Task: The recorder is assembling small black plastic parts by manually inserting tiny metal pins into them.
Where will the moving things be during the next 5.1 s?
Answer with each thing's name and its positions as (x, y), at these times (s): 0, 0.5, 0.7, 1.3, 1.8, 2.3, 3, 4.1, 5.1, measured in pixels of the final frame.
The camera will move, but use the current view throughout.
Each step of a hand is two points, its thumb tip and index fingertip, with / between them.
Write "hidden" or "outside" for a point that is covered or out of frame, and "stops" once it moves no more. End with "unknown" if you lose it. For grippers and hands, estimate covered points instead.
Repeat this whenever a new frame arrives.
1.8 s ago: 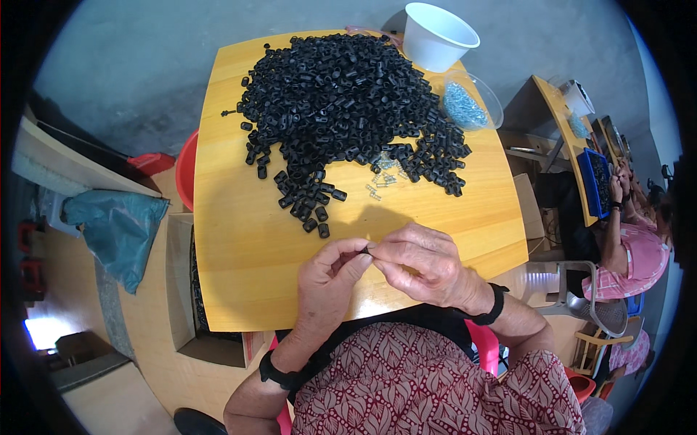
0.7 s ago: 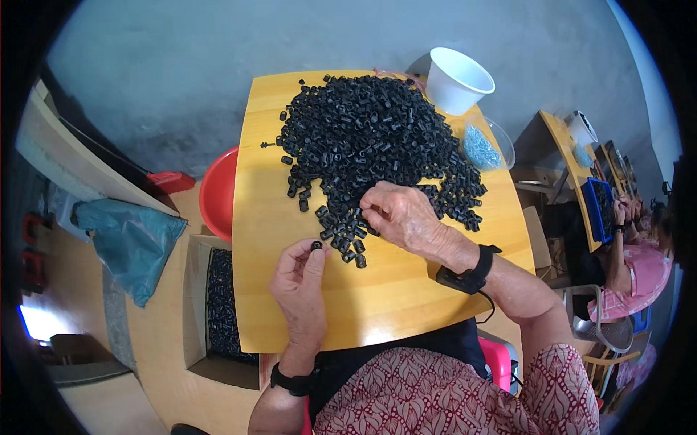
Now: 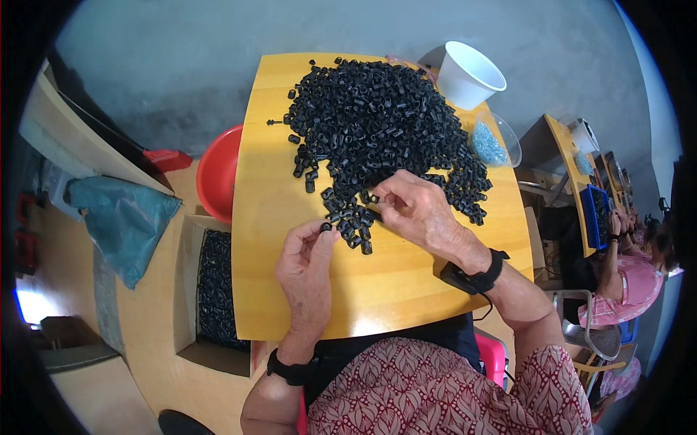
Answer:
small black plastic sleeve: (326, 227) (369, 239) (389, 241) (428, 239) (436, 247) (432, 248) (430, 252) (426, 252) (434, 251)
small black plastic insert: (375, 199) (381, 242) (403, 243) (443, 242) (449, 242) (437, 248) (435, 252) (431, 251) (438, 252)
left hand: (328, 233)/(328, 224) (371, 249)/(370, 234) (388, 249)/(387, 234) (428, 250)/(427, 234) (434, 257)/(435, 240) (426, 259)/(425, 243) (427, 261)/(428, 244) (423, 261)/(424, 246) (428, 260)/(429, 246)
right hand: (384, 208)/(384, 198) (394, 250)/(389, 237) (408, 254)/(408, 239) (447, 249)/(450, 234) (457, 248)/(454, 231) (449, 256)/(443, 241) (449, 257)/(446, 242) (442, 260)/(436, 247) (432, 261)/(445, 243)

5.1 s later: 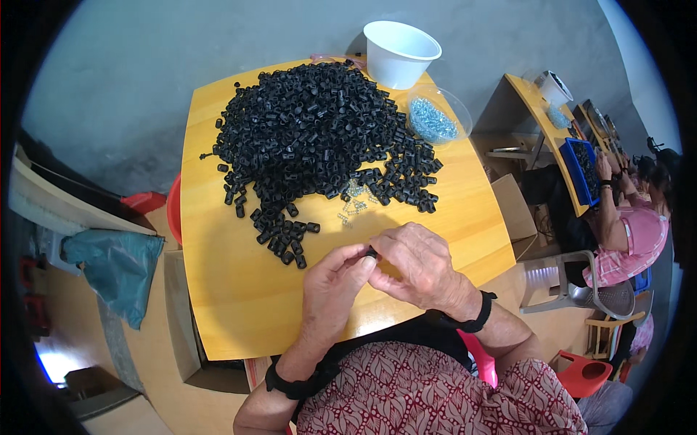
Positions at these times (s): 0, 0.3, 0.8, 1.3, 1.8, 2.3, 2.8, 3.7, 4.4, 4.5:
small black plastic sleeve: (370, 253) (366, 257) (341, 248) hidden hidden hidden hidden hidden hidden hidden
small black plastic insert: (375, 254) (371, 258) (343, 247) hidden hidden hidden hidden hidden hidden hidden
small black plastic sleeve: hidden hidden hidden hidden (317, 228) (335, 268) (347, 265) (328, 258) (337, 258) (338, 258)
left hand: (366, 264)/(367, 249) (366, 267)/(371, 256) (339, 261)/(332, 237) (172, 306)/(164, 294) (240, 283)/(242, 266) (331, 270)/(328, 251) (347, 270)/(343, 252) (331, 265)/(329, 252) (337, 266)/(334, 249) (340, 268)/(337, 253)
right hand: (370, 265)/(376, 245) (368, 265)/(375, 251) (356, 266)/(357, 243) (345, 227)/(339, 215) (323, 240)/(326, 230) (347, 280)/(340, 268) (357, 276)/(353, 257) (351, 224)/(345, 215) (351, 259)/(343, 254) (352, 260)/(347, 255)

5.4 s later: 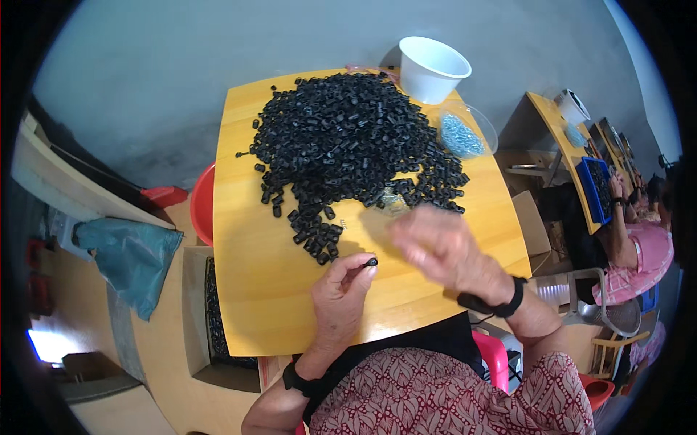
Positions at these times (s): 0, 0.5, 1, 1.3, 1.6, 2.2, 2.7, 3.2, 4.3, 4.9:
small black plastic sleeve: (371, 262) (301, 258) (303, 257) (303, 258) (304, 257) (305, 256) (305, 257) (295, 261) (380, 243) (399, 254)
small black plastic insert: hidden hidden hidden hidden hidden hidden hidden (378, 226) (394, 245) (410, 249)
left hand: (373, 270)/(370, 256) (303, 266)/(299, 254) (306, 265)/(299, 253) (306, 264)/(299, 253) (308, 263)/(301, 252) (307, 264)/(303, 252) (307, 263)/(303, 253) (301, 266)/(294, 255) (379, 250)/(375, 237) (397, 263)/(398, 249)
right hand: (400, 250)/(392, 236) (353, 242)/(343, 196) (337, 206)/(334, 205) (344, 204)/(338, 198) (339, 205)/(335, 200) (333, 208)/(336, 203) (341, 200)/(344, 198) (379, 230)/(378, 229) (397, 259)/(394, 244) (416, 257)/(413, 245)

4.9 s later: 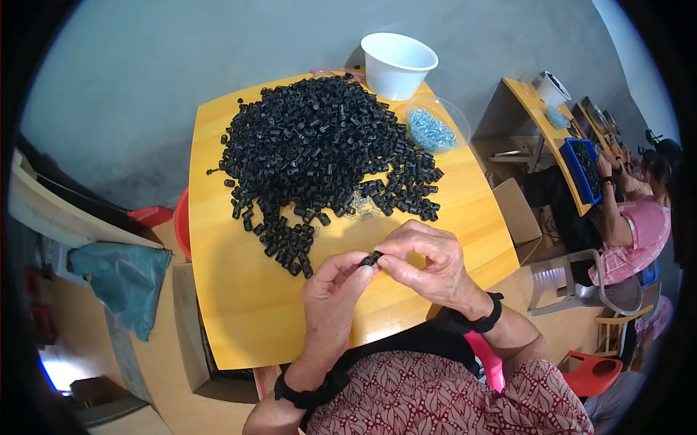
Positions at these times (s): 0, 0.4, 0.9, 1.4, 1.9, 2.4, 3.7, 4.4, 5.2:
small black plastic sleeve: (368, 261) (367, 264) (362, 272) (373, 268) (379, 269) (377, 270) (373, 274) (379, 274) (387, 272)
small black plastic insert: (377, 256) (374, 260) (366, 269) (378, 265) (383, 266) (381, 266) (376, 274) (383, 272) (390, 266)
left hand: (367, 271)/(367, 256) (368, 274)/(368, 258) (363, 279)/(359, 264) (372, 278)/(370, 262) (377, 277)/(377, 264) (379, 277)/(376, 265) (375, 284)/(376, 271) (377, 283)/(376, 267) (363, 267)/(368, 254)
right hand: (384, 263)/(379, 252) (382, 267)/(376, 256) (378, 272)/(374, 262) (385, 270)/(382, 259) (388, 272)/(387, 265) (387, 269)/(386, 263) (384, 284)/(383, 267) (388, 281)/(390, 266) (383, 277)/(392, 262)

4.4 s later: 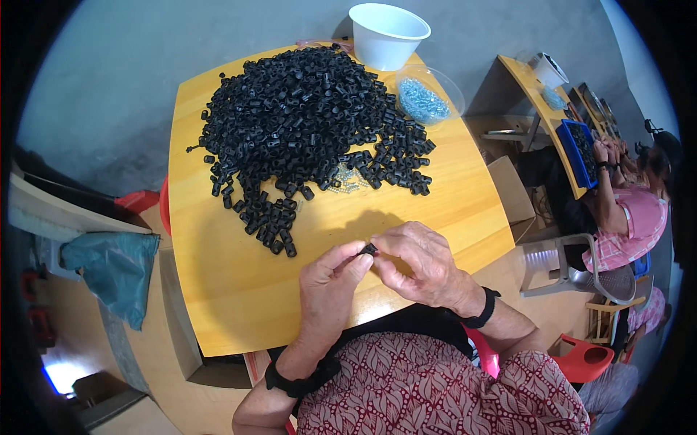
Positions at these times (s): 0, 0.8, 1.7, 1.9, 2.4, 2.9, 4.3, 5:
small black plastic sleeve: (368, 250) (376, 248) (165, 304) hidden hidden hidden hidden hidden
small black plastic insert: (372, 248) (380, 242) (166, 306) hidden hidden hidden hidden hidden
left hand: (366, 261)/(364, 244) (350, 243)/(356, 229) (155, 306)/(151, 297) (163, 305)/(160, 297) (273, 262)/(279, 249) (290, 259)/(295, 248) (290, 245)/(287, 237) (293, 247)/(287, 235)
right hand: (378, 259)/(379, 242) (373, 254)/(382, 238) (378, 222)/(376, 210) (366, 211)/(365, 201) (317, 202)/(317, 195) (318, 206)/(314, 198) (309, 212)/(313, 203) (312, 206)/(309, 202)

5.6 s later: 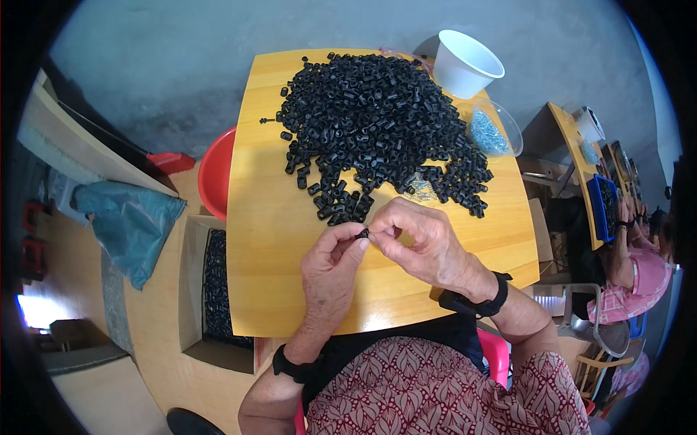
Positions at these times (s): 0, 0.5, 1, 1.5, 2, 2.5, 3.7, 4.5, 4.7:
small black plastic sleeve: (363, 234) (356, 234) (364, 235) (353, 228) (353, 224) (370, 231) (428, 239) stops
small black plastic insert: hidden hidden hidden hidden hidden (377, 223) (436, 233) (434, 238) (432, 239)
left hand: (365, 244)/(361, 228) (362, 242)/(358, 226) (366, 244)/(363, 229) (356, 237)/(354, 223) (353, 234)/(350, 221) (368, 240)/(370, 225) (421, 248)/(421, 229) (426, 254)/(425, 236) (424, 254)/(424, 238)
right hand: (378, 236)/(380, 233) (380, 247)/(369, 234) (378, 239)/(381, 235) (380, 203)/(373, 194) (363, 200)/(359, 193) (383, 228)/(374, 221) (441, 238)/(437, 230) (437, 246)/(443, 237) (434, 247)/(441, 239)

